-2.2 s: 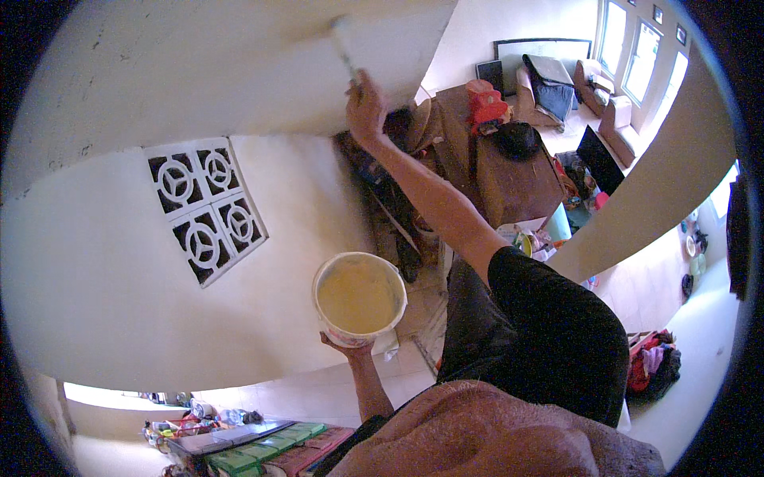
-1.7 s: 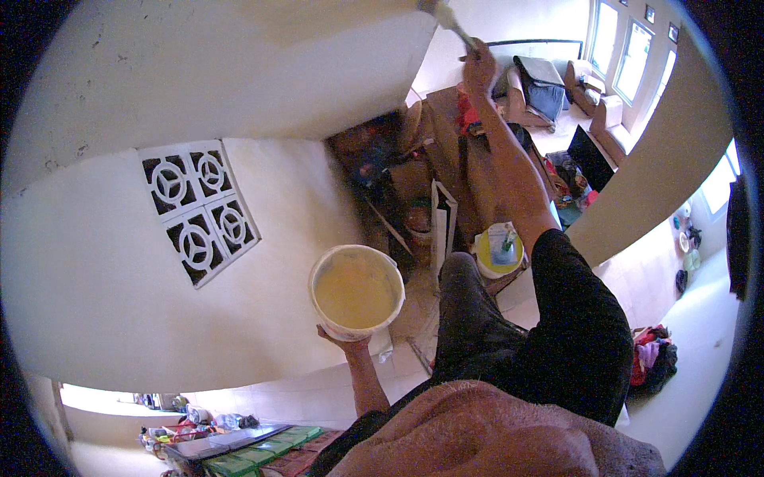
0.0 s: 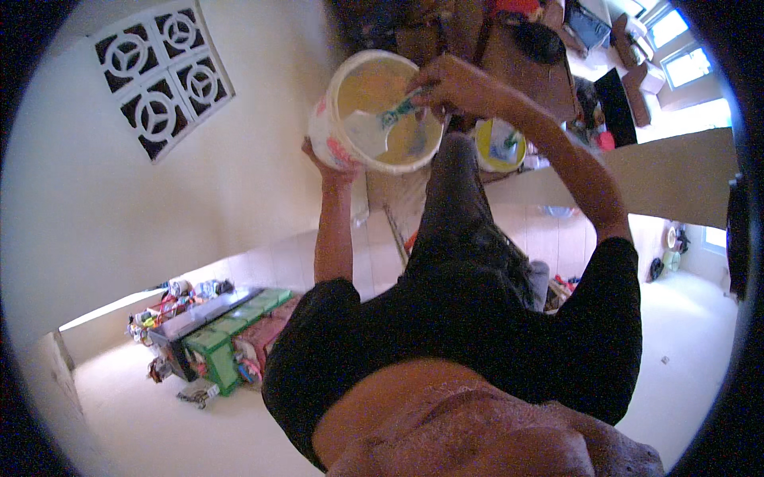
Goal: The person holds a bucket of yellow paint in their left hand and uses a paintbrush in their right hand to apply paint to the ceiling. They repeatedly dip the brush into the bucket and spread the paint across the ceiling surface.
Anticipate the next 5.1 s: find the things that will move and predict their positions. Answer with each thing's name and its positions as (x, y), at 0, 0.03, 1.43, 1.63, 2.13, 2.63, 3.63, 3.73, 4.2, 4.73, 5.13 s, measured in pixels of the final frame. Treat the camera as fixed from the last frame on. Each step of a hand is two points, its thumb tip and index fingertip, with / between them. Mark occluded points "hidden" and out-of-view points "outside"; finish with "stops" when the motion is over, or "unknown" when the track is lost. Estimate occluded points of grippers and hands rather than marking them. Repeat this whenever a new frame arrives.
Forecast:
white paint bucket with red label: (375, 112) (375, 113) (372, 110) (375, 112) (347, 134) (332, 153) (333, 156) (332, 157) (352, 124) (365, 119) (369, 117)
green-handled paintbrush: (392, 116) (390, 111) (402, 113) (389, 80) outside outside outside outside (382, 70) (376, 117) (385, 107)
left hand: (304, 138)/(328, 117) (306, 140)/(325, 118) (304, 138)/(330, 111) (307, 137)/(334, 110) (292, 173)/(316, 141) (282, 190)/(300, 163) (284, 188)/(307, 158) (282, 192)/(304, 161) (284, 163)/(308, 134) (295, 142)/(323, 113) (297, 144)/(324, 115)
right hand: (417, 106)/(412, 102) (416, 104)/(410, 97) (432, 106)/(424, 96) (430, 82)/(420, 68) outside outside outside outside (445, 66)/(426, 46) (398, 101)/(387, 99) (405, 92)/(395, 85)

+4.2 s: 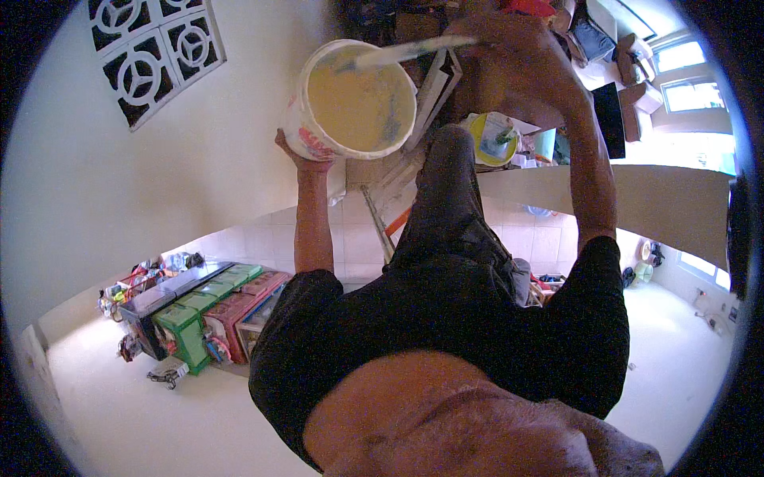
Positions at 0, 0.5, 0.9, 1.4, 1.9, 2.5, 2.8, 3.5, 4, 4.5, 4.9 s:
white paint bucket with red label: (352, 101) (368, 99) (373, 96) (377, 100) (373, 84) (372, 91) (370, 89) (349, 112) (328, 130) (326, 136) (325, 135)
green-handled paintbrush: (408, 50) (389, 98) (401, 89) (403, 63) (403, 99) (429, 52) (412, 100) outside outside outside outside
left hand: (274, 134)/(303, 106) (291, 113)/(323, 86) (293, 115)/(325, 88) (299, 113)/(334, 89) (293, 110)/(329, 89) (295, 115)/(329, 91) (296, 114)/(325, 91) (287, 144)/(313, 116) (272, 161)/(299, 130) (276, 159)/(294, 133) (274, 163)/(294, 136)
right hand: (477, 60)/(460, 36) (415, 85)/(403, 81) (426, 78)/(416, 68) (442, 78)/(430, 63) (441, 95)/(433, 85) (472, 72)/(468, 53) (449, 100)/(443, 89) outside outside outside outside

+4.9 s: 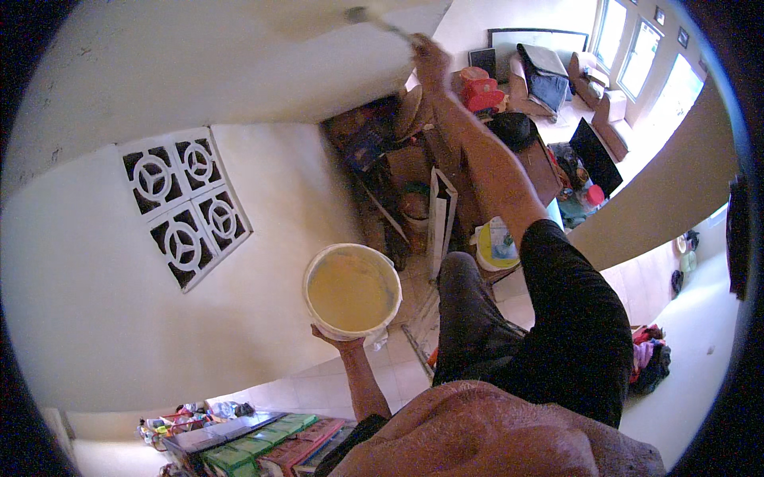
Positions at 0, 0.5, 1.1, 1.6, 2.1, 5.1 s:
white paint bucket with red label: (351, 292) (360, 279) (377, 252) (381, 250) (381, 247) hidden
green-handled paintbrush: (387, 27) (442, 85) (389, 249) (391, 241) (383, 213) (440, 36)
left hand: (312, 322)/(325, 296) (316, 325)/(320, 295) (320, 282)/(333, 259) (324, 279)/(337, 255) (326, 275)/(345, 249) unknown
right hand: (412, 48)/(413, 39) (468, 101)/(468, 87) (414, 230)/(394, 230) (410, 229)/(399, 220) (413, 210)/(402, 202) (435, 48)/(434, 50)

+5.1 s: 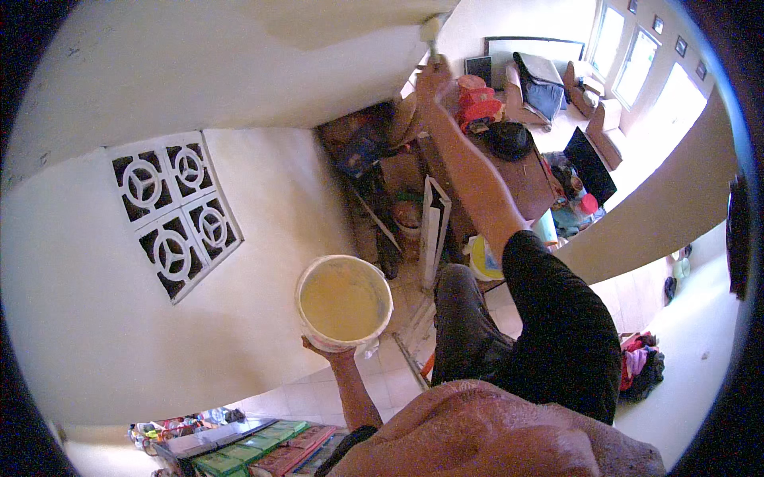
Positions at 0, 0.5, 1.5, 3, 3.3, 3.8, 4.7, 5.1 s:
white paint bucket with red label: hidden (339, 305) (373, 267) (374, 263) (362, 269) hidden hidden hidden
green-handled paintbrush: (433, 45) (332, 108) (381, 271) (385, 231) (386, 159) (353, 56) (328, 90) (442, 54)
right hand: (428, 57)/(427, 59) (355, 121)/(355, 110) (394, 256)/(388, 252) (417, 231)/(409, 217) (420, 167)/(418, 155) (375, 68)/(374, 60) (350, 103)/(349, 92) (449, 62)/(448, 62)

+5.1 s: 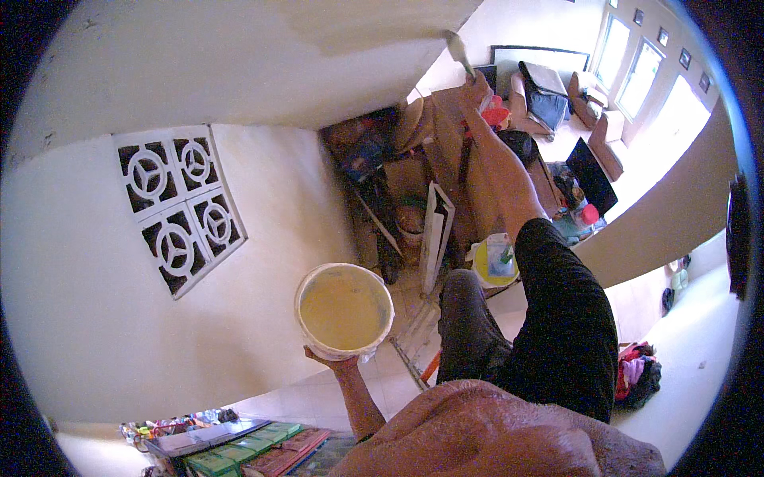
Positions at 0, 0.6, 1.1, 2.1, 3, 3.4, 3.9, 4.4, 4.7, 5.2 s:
white paint bucket with red label: hidden hidden (356, 295) (375, 275) (378, 281) (381, 276) (378, 274) (382, 273) (377, 263) (381, 256)
green-handled paintbrush: (463, 60) (353, 92) (382, 197) (396, 284) (415, 262) (398, 280) (427, 265) (406, 254) (425, 254) (405, 265)
right hand: (470, 68)/(468, 67) (371, 105)/(374, 95) (421, 194)/(415, 194) (385, 274)/(405, 253) (428, 269)/(425, 253) (419, 269)/(413, 258) (456, 267)/(452, 248) (430, 258)/(427, 243) (448, 245)/(445, 234) (424, 237)/(417, 235)

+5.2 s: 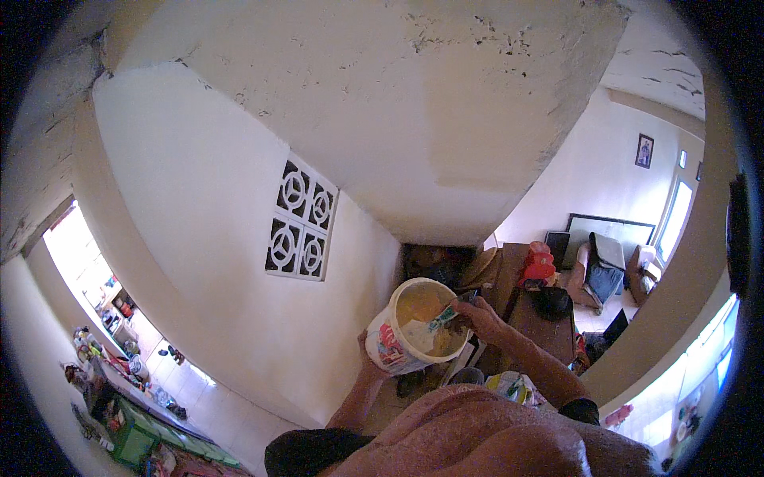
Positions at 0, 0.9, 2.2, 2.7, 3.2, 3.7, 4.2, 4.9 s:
white paint bucket with red label: (418, 326) (400, 324) (388, 337) (395, 332) (389, 327) (399, 332) stops
green-handled paintbrush: (434, 326) (344, 62) (372, 47) (477, 124) (410, 307) (418, 316) (425, 307) (446, 301)
left hand: (363, 331)/(391, 319) (350, 336)/(379, 322) (337, 353)/(364, 339) (339, 350)/(366, 335) (330, 345)/(348, 328) (335, 340)/(362, 326) (340, 341)/(366, 329) (341, 346)/(364, 334)
right hand: (453, 310)/(449, 310) (366, 75)/(369, 56) (358, 37)/(360, 16) (493, 150)/(502, 130) (410, 307)/(429, 300) (411, 312)/(432, 312) (434, 317)/(434, 305) (455, 311)/(456, 296)

